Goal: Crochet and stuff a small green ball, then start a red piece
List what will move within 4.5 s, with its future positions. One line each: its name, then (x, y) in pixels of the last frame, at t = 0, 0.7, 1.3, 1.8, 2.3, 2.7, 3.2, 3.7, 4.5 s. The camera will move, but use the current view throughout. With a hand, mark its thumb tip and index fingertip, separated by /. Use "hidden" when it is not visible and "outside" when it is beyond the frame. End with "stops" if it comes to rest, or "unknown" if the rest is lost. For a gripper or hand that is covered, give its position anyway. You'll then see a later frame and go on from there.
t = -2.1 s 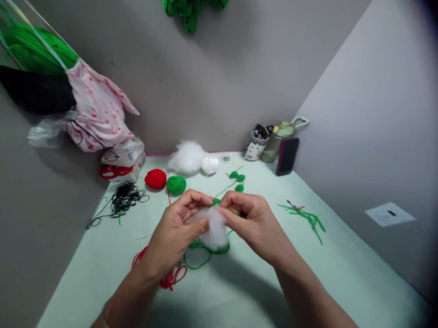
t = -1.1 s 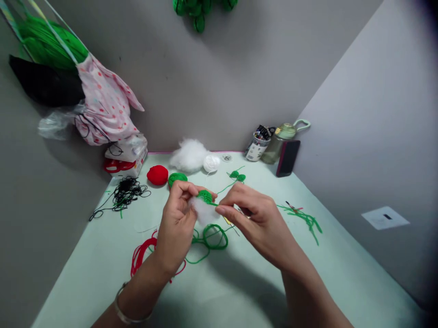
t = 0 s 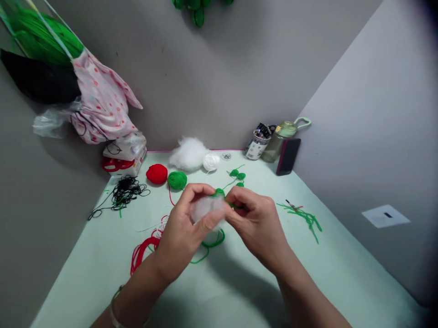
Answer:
small green crochet ball: (219, 194) (205, 198) (210, 200) (209, 199) (206, 201) (209, 197) (212, 197) (202, 199) (203, 201)
white stuffing tuft: (207, 210) (201, 219) (205, 219) (201, 216) (196, 210) (200, 209) (200, 212) (194, 210) (199, 221)
left hand: (218, 203)/(213, 195) (207, 198)/(200, 199) (212, 201)/(204, 201) (210, 199)/(204, 200) (208, 201)/(199, 201) (208, 197)/(201, 197) (210, 197)/(206, 199) (206, 201)/(199, 199) (207, 199)/(198, 201)
right hand: (222, 203)/(234, 217) (210, 215)/(211, 218) (213, 210)/(221, 223) (213, 209)/(219, 216) (210, 212)/(211, 228) (220, 212)/(231, 224) (213, 204)/(223, 218) (211, 217)/(215, 228) (210, 213)/(213, 227)

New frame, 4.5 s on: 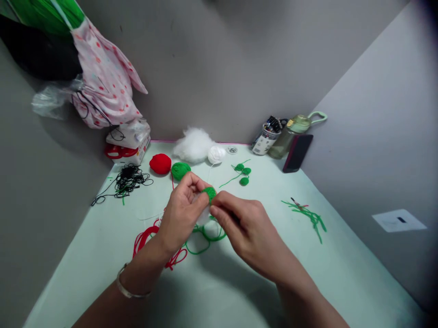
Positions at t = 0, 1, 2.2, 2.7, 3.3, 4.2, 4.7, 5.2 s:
small green crochet ball: (209, 193) (210, 192) (223, 186) (215, 189) (216, 189) (213, 192) (208, 191) (217, 191)
white stuffing tuft: (205, 213) (210, 213) (222, 199) (213, 202) (218, 204) (215, 210) (207, 206) (214, 207)
left hand: (214, 192)/(204, 192) (213, 191)/(202, 191) (214, 186)/(215, 191) (220, 196)/(207, 193) (220, 194)/(207, 195) (219, 194)/(204, 195) (210, 188)/(205, 184) (218, 191)/(214, 191)
right hand: (216, 206)/(220, 221) (216, 205)/(218, 218) (227, 194)/(234, 207) (221, 203)/(222, 217) (226, 196)/(234, 213) (219, 207)/(223, 220) (223, 208)/(232, 224) (220, 196)/(229, 211)

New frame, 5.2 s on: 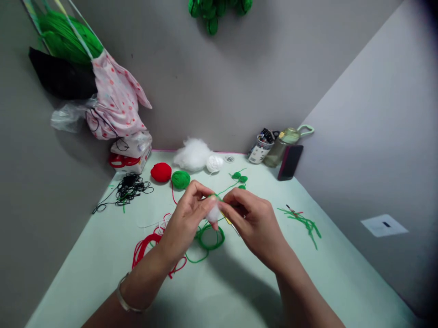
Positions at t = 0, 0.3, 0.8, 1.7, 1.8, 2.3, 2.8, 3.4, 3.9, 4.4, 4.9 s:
small green crochet ball: (216, 198) (221, 198) (212, 202) (209, 203) (212, 201) (212, 199) (207, 194) (216, 194) (208, 201) (220, 198) (212, 198)
white stuffing tuft: (213, 212) (216, 206) (207, 207) (205, 198) (207, 200) (215, 209) (209, 204) (217, 205) (216, 203) (216, 201) (205, 198)
left hand: (217, 197)/(213, 198) (222, 201)/(221, 198) (213, 198)/(210, 200) (212, 198)/(209, 192) (214, 199)/(211, 192) (217, 202)/(218, 198) (209, 194)/(205, 189) (218, 199)/(215, 194) (213, 200)/(209, 198) (224, 203)/(217, 199) (214, 199)/(209, 193)
right hand: (219, 202)/(227, 215) (223, 200)/(229, 217) (216, 212)/(221, 218) (211, 198)/(216, 217) (212, 199)/(223, 216) (219, 210)/(223, 222) (221, 207)/(228, 223) (221, 203)/(227, 218) (215, 215)/(217, 228) (225, 203)/(231, 218) (214, 205)/(222, 220)

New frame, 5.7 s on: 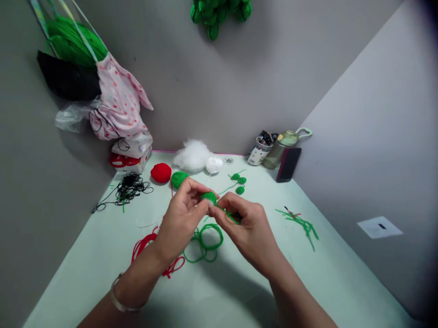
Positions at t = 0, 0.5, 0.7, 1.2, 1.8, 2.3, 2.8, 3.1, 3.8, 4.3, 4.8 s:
small green crochet ball: (209, 198) (202, 200) (205, 200) (202, 199) (211, 197) (212, 194) (208, 193) (207, 193) (200, 215) (204, 219) (205, 224)
white stuffing tuft: (207, 204) hidden hidden hidden (213, 205) (214, 200) hidden hidden hidden (205, 225) (208, 230)
yellow crochet hook: (227, 220) (227, 220) (227, 220) (227, 220) (227, 220) (227, 220) (225, 213) (224, 211) (223, 207) (230, 236) (231, 257)
left hand: (212, 199)/(208, 194) (209, 199)/(205, 195) (208, 197)/(207, 195) (210, 197)/(206, 195) (214, 198)/(210, 193) (215, 197)/(213, 188) (212, 193)/(209, 187) (213, 194)/(212, 186) (204, 216)/(208, 210) (207, 221)/(212, 213) (212, 226)/(210, 220)
right hand: (212, 207)/(222, 222) (211, 215)/(209, 228) (210, 211)/(218, 224) (210, 214)/(214, 229) (214, 205)/(225, 225) (215, 198)/(223, 216) (209, 201)/(212, 218) (208, 203)/(208, 220) (226, 212)/(221, 209) (225, 226)/(221, 229) (215, 233)/(210, 247)

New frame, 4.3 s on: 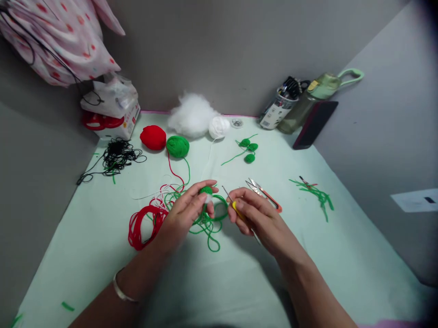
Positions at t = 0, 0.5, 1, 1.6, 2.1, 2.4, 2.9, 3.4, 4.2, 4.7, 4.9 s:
small green crochet ball: (206, 192) (207, 198) (209, 197) (209, 200) (207, 194) (209, 198) (211, 201) (211, 202) (207, 195) (239, 198) (239, 198)
yellow crochet hook: (239, 211) (240, 236) (245, 231) (219, 220) (249, 240) (248, 240) (251, 235) (253, 257) (262, 198) stops
left hand: (210, 194)/(216, 185) (216, 200)/(214, 193) (218, 200)/(216, 193) (216, 201)/(217, 197) (216, 201)/(215, 186) (215, 204)/(214, 191) (217, 209)/(215, 201) (212, 210)/(216, 199) (216, 201)/(211, 194) (186, 144)/(189, 140) (176, 116)/(173, 110)
right hand: (233, 201)/(227, 203) (220, 208)/(213, 224) (223, 205)/(222, 218) (215, 217)/(215, 231) (224, 210)/(221, 227) (223, 209)/(220, 225) (224, 207)/(223, 221) (218, 221)/(218, 236) (220, 209)/(220, 224) (224, 181)/(228, 177) (208, 139)/(203, 119)

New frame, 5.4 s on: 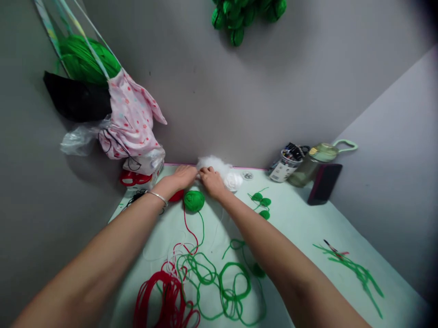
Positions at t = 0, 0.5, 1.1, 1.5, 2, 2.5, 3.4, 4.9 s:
small green crochet ball: (259, 270) (259, 270) (258, 274) (256, 320) (250, 305) (238, 311) (238, 279) (233, 298)
small white stuffing tuft: hidden (161, 179) (214, 303) (231, 305) outside (235, 323) (236, 299) (224, 313)
left hand: (204, 178)/(203, 172) (176, 177)/(185, 177) (232, 271)/(223, 314) (257, 323)/(249, 282) (251, 308)/(246, 310) unknown
right hand: (197, 182)/(197, 175) (199, 180)/(197, 165) (272, 273)/(257, 273) (261, 283)/(246, 283) (259, 282)/(251, 287) (244, 309)/(247, 323) (244, 298)/(245, 306) (237, 319)/outside

